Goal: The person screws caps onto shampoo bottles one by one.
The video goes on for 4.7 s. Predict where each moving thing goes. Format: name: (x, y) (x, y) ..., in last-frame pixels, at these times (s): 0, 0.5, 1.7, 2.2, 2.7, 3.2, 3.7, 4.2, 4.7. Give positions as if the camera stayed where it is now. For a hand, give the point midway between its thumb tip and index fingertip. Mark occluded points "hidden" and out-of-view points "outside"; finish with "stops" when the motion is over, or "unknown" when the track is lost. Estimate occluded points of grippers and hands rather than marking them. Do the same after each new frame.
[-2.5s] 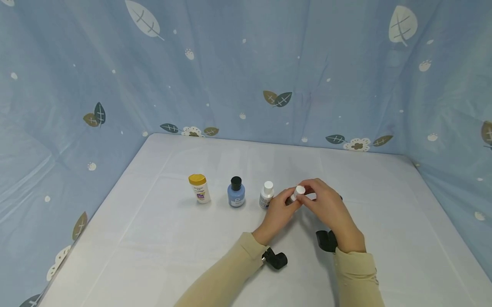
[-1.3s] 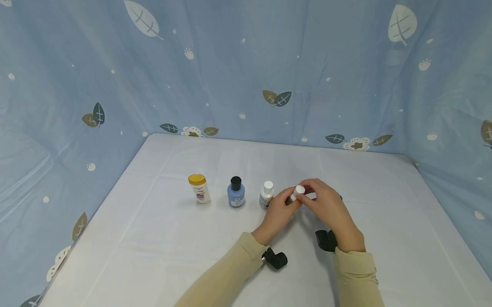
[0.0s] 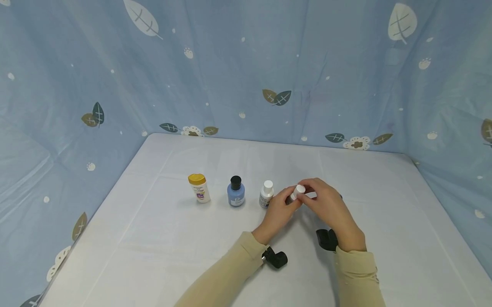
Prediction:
left hand: (302, 194) (302, 194) (300, 194) (301, 192) (305, 186) (311, 186) (323, 196) (337, 216) (336, 200)
right hand: (297, 192) (297, 192) (296, 191) (298, 190) (311, 178) (324, 175) (338, 175) (341, 185) (342, 218)

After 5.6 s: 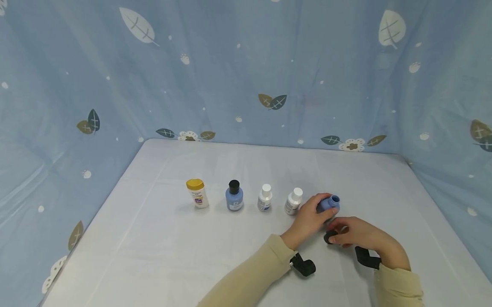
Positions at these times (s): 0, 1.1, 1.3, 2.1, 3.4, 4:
black bottle cap: (331, 237) (353, 197) (353, 192) (336, 192) (333, 197) (333, 196)
right hand: (329, 237) (355, 195) (357, 187) (335, 191) (333, 194) (335, 196)

